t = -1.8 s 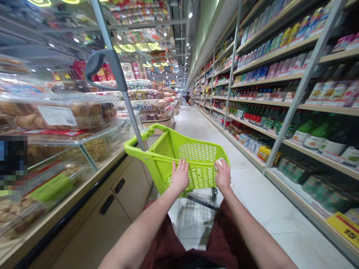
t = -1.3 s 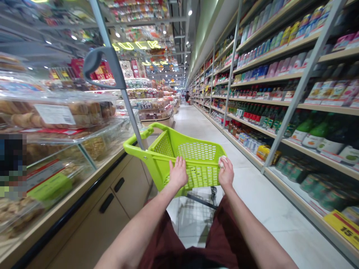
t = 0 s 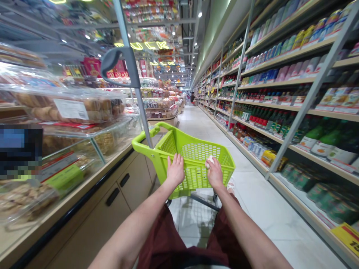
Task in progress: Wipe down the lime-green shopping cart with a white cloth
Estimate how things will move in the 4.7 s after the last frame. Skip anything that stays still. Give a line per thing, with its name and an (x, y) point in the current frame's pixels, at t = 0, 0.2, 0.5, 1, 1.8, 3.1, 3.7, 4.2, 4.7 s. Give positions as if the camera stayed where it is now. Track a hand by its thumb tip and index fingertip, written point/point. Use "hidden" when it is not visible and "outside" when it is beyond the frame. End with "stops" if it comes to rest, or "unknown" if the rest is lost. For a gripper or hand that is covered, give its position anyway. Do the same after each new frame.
white cloth: (209, 161) (203, 160) (202, 159) (194, 159) (190, 157) (158, 147) (134, 103) (137, 116) (143, 132)
left hand: (182, 170)/(183, 157) (179, 169)/(180, 156) (177, 168)/(178, 156) (178, 170)/(179, 156) (165, 162)/(163, 149) (150, 160)/(149, 147) (143, 147)/(141, 131) (134, 148)/(132, 132) (141, 152)/(137, 138)
right hand: (211, 169)/(206, 161) (207, 169)/(200, 161) (205, 167)/(199, 160) (195, 164)/(191, 158) (191, 163)/(186, 156) (162, 154)/(154, 149) (137, 114)/(130, 111) (144, 129)/(137, 127) (148, 143)/(145, 142)

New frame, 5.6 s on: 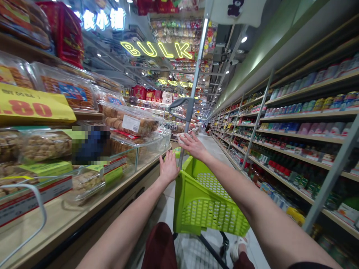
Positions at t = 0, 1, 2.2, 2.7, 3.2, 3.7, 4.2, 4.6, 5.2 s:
white cloth: (182, 137) (182, 138) (183, 132) (179, 158) (183, 174) (176, 195) (181, 188) (179, 186) (177, 190)
left hand: (178, 166)/(175, 153) (181, 166)/(179, 152) (182, 165)/(179, 151) (178, 175)/(176, 161) (174, 193)/(174, 178) (174, 190)/(174, 184) (183, 187)/(185, 187) (184, 191)/(183, 189) (173, 201)/(174, 190)
right hand: (186, 147)/(180, 146) (186, 149)/(180, 146) (187, 143)/(181, 140) (182, 169)/(178, 165) (179, 191)/(175, 186) (182, 197)/(176, 189) (179, 202)/(180, 186) (182, 200)/(178, 186) (178, 200)/(174, 196)

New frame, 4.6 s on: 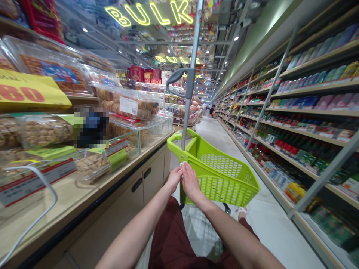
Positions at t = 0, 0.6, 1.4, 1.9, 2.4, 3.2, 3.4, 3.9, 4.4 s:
white cloth: (182, 166) (181, 169) (184, 172) (188, 168) (195, 161) (206, 179) (207, 179) (210, 177) (221, 174)
left hand: (187, 170)/(186, 168) (177, 179)/(178, 170) (178, 179)/(178, 168) (182, 181)/(183, 169) (186, 180)/(188, 167) (198, 186)/(202, 173) (197, 187)/(201, 174) (198, 185)/(202, 173) (210, 187)/(213, 175)
right hand: (186, 179)/(181, 166) (182, 178)/(178, 175) (184, 182)/(180, 178) (188, 179)/(184, 174) (194, 171)/(190, 164) (205, 188)/(201, 181) (209, 188)/(203, 180) (209, 187)/(205, 179) (222, 184)/(217, 173)

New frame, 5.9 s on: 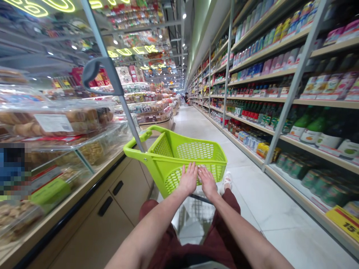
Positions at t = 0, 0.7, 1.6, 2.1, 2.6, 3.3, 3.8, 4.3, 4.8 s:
white cloth: (201, 168) (205, 171) (219, 162) (226, 166) (223, 177) (212, 171) (206, 174) (199, 168) (188, 162)
left hand: (194, 179)/(197, 167) (195, 176)/(197, 164) (209, 173)/(212, 164) (215, 176)/(218, 166) (215, 178)/(219, 169) (202, 177)/(205, 168) (196, 177)/(200, 166) (188, 176)/(191, 165) unknown
right hand: (202, 178)/(197, 171) (208, 181)/(201, 173) (220, 172)/(216, 164) (229, 177)/(223, 168) (227, 183)/(221, 175) (216, 180)/(209, 171) (209, 182)/(201, 175) (200, 178)/(194, 172) (190, 172)/(182, 166)

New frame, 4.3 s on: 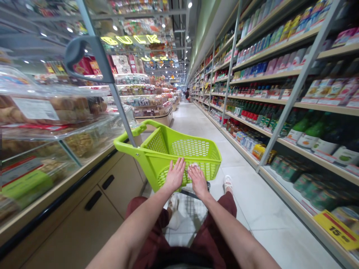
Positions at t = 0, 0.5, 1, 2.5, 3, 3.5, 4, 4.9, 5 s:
white cloth: (194, 167) (182, 160) (169, 155) (150, 162) (138, 156) (135, 146) (140, 150) (169, 147) (169, 146)
right hand: (193, 177)/(188, 171) (184, 171)/(176, 164) (172, 167)/(164, 160) (151, 173)/(144, 168) (137, 167)/(131, 164) (139, 156)/(131, 149) (145, 160)/(137, 155) (172, 153)/(167, 144) (173, 152)/(167, 144)

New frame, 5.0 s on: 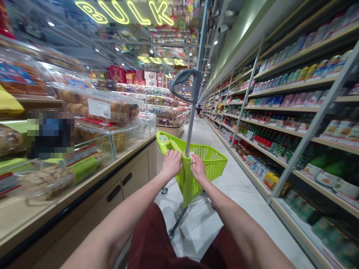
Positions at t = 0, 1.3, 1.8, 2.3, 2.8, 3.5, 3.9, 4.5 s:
lime-green shopping cart: (191, 164) (176, 160) (172, 161) (174, 163) (178, 164) stops
white cloth: (192, 156) (191, 155) (194, 153) (194, 156) (201, 155) (187, 154) (179, 155) (165, 149)
left hand: (181, 161)/(181, 158) (186, 158)/(180, 149) (183, 160)/(178, 146) (186, 164)/(184, 150) (183, 162)/(183, 150) (186, 155)/(187, 154) (181, 155)/(181, 150) (163, 156)/(167, 146)
right hand: (194, 163)/(190, 155) (192, 156)/(188, 151) (195, 156)/(192, 149) (193, 158)/(191, 152) (200, 160)/(198, 150) (192, 154)/(194, 144) (178, 166)/(186, 146) (195, 162)/(195, 151)

